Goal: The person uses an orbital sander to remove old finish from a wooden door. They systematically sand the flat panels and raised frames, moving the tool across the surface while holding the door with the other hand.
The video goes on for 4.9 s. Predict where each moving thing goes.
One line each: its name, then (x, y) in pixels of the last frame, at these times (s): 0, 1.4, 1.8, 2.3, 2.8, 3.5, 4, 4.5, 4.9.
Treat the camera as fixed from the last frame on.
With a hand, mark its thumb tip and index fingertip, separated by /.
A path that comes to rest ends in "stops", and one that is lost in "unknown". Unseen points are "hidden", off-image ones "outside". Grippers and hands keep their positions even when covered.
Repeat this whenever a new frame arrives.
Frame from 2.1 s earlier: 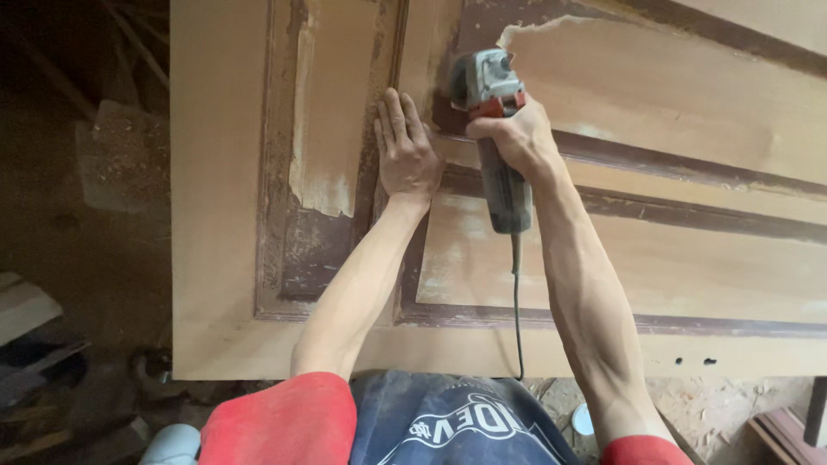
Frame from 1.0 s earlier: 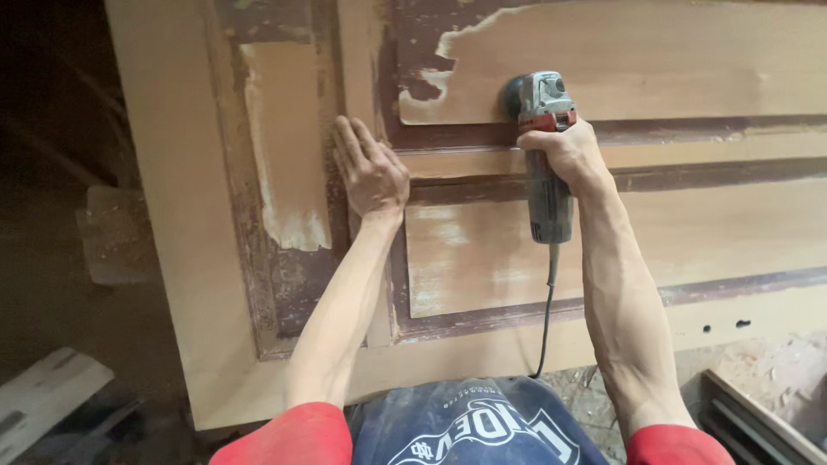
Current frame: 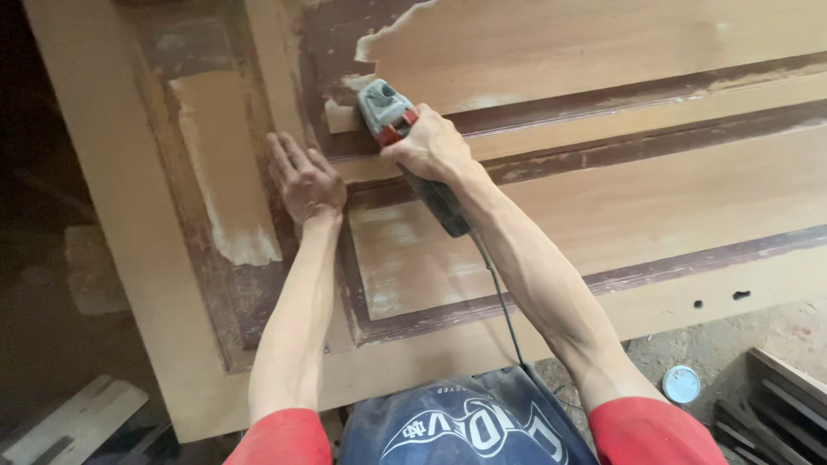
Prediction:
gray and red corded sander: (408, 150) (367, 97) (361, 111) (395, 100) (390, 70) (403, 43) (443, 32) (433, 46) (368, 61)
left hand: (311, 151)/(279, 133) (324, 148)/(277, 130) stops
right hand: (388, 157)/(416, 121) (342, 117)/(346, 100) (338, 117)/(342, 96) (368, 116)/(371, 96) (363, 79)/(370, 62) (374, 45)/(389, 26) (415, 29)/(427, 14) (405, 49)/(410, 32) (335, 76)/(339, 55)

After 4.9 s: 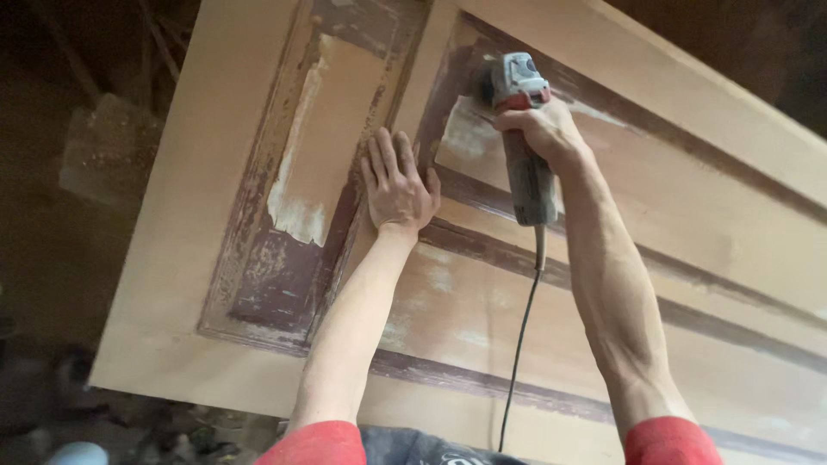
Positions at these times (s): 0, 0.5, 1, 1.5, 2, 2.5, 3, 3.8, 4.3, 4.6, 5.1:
gray and red corded sander: (525, 132) (504, 115) (504, 138) (518, 107) (590, 149) (548, 134) (552, 126) (555, 132) (498, 101) (547, 132) (557, 135)
left hand: (428, 171)/(397, 133) (427, 171)/(397, 133) (429, 171)/(398, 132) (427, 170)/(397, 130) (431, 172)/(403, 132) (441, 177)/(418, 129) stops
right hand: (493, 127)/(499, 111) (481, 113)/(487, 97) (478, 137)/(485, 118) (494, 103)/(505, 89) (570, 134)/(578, 132) (529, 120)/(541, 109) (535, 116)/(549, 104) (537, 118)/(543, 113) (475, 88)/(483, 82) (528, 115)/(536, 112) (540, 117)/(546, 115)

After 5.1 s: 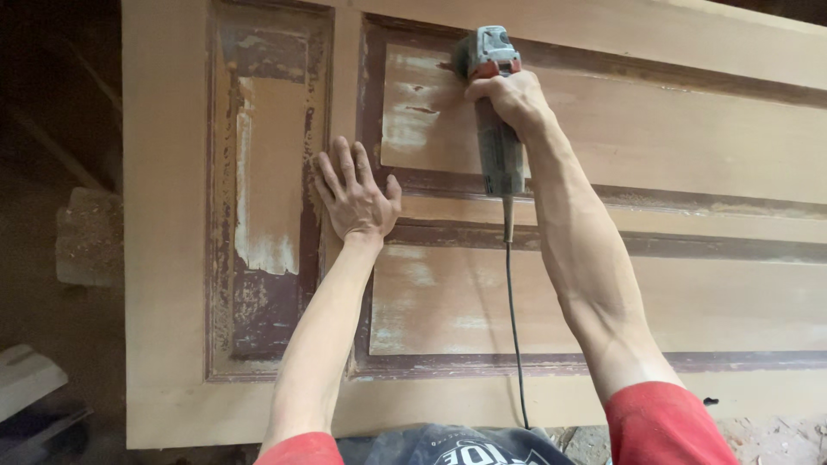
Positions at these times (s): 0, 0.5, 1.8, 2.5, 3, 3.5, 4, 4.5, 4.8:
gray and red corded sander: (495, 105) (431, 91) (462, 121) (446, 145) (453, 157) (456, 148) (549, 115) (526, 124) (491, 118)
right hand: (471, 93)/(480, 88) (404, 84)/(413, 74) (440, 125)/(441, 108) (420, 160)/(420, 143) (430, 167)/(435, 146) (432, 153)/(437, 140) (525, 108)/(535, 103) (508, 121)/(514, 107) (472, 115)/(482, 108)

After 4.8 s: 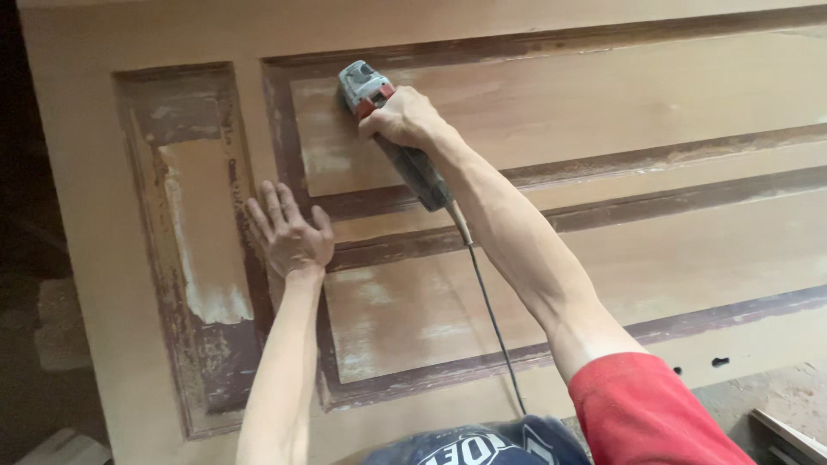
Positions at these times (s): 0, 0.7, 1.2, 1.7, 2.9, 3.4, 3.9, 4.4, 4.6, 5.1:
gray and red corded sander: (392, 130) (648, 80) (727, 84) (554, 98) (690, 115) (534, 143) (687, 144) (670, 137) (591, 137) (546, 163)
left hand: (314, 210)/(278, 187) (537, 181)/(507, 153) (533, 181)/(505, 155) (535, 179)/(504, 154) (528, 179)/(500, 154) (540, 176)/(493, 151) (525, 179)/(491, 153) (528, 174)/(497, 150) (518, 176)/(488, 157) (506, 172)/(479, 161)
right hand: (367, 133)/(383, 123) (627, 84)/(632, 79) (704, 74)/(706, 75) (537, 96)/(540, 89) (666, 108)/(666, 103) (518, 151)/(519, 132) (665, 143)/(664, 132) (647, 131)/(642, 122) (569, 141)/(568, 130) (529, 171)/(529, 153)

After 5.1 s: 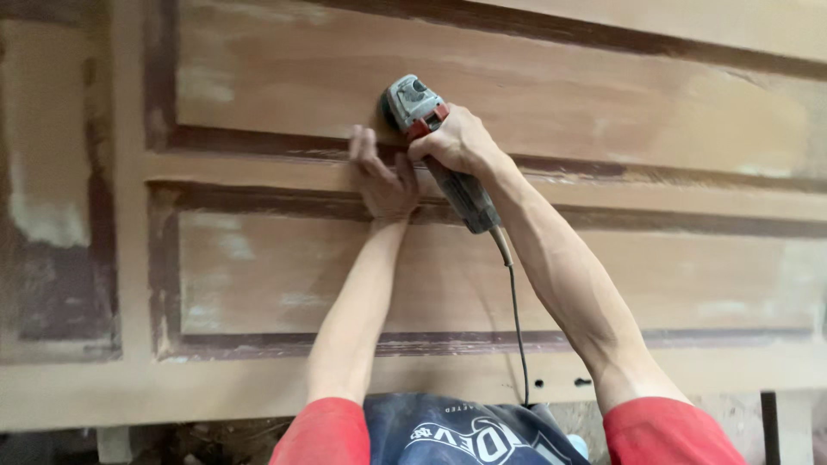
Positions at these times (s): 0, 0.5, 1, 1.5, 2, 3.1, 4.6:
gray and red corded sander: (438, 149) (649, 199) (515, 177) (540, 184) (732, 206) (615, 181) (684, 188)
left hand: (398, 150)/(368, 129) (416, 152)/(397, 128) (405, 149)/(383, 120) (414, 151)/(393, 126) (563, 189)/(540, 154) (575, 182)/(556, 157) (580, 181)/(561, 145)
right hand: (415, 153)/(425, 134) (627, 186)/(631, 178) (492, 175)/(501, 159) (519, 182)/(527, 169) (713, 201)/(713, 193) (602, 181)/(602, 164) (674, 187)/(671, 171)

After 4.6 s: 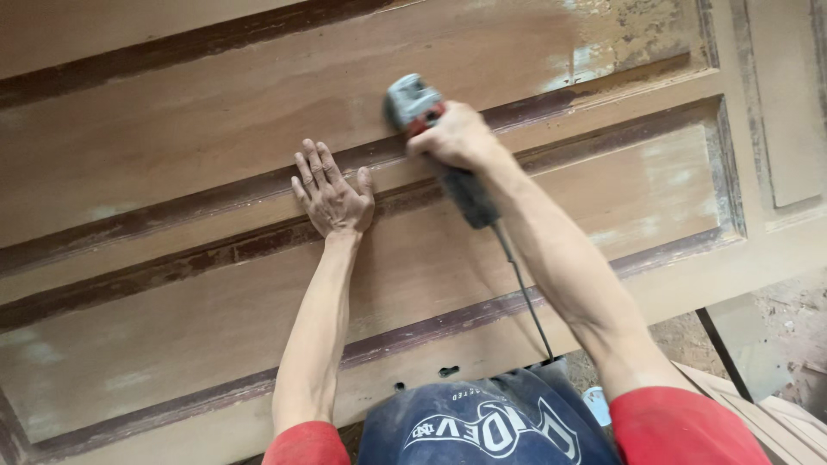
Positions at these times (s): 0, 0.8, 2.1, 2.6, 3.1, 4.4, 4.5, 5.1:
gray and red corded sander: (439, 145) (618, 111) (587, 105) (708, 76) (701, 74) (734, 51) (732, 50) (638, 109)
left hand: (362, 169)/(317, 142) (445, 153)/(405, 126) (498, 135)/(459, 107) (496, 136)/(464, 105) (496, 135)/(465, 106) (510, 135)/(485, 104) stops
right hand: (414, 152)/(429, 130) (593, 109)/(598, 94) (566, 108)/(588, 74) (686, 73)/(688, 60) (680, 69)/(692, 51) (711, 47)/(709, 42) (705, 49)/(703, 40) (619, 106)/(638, 77)

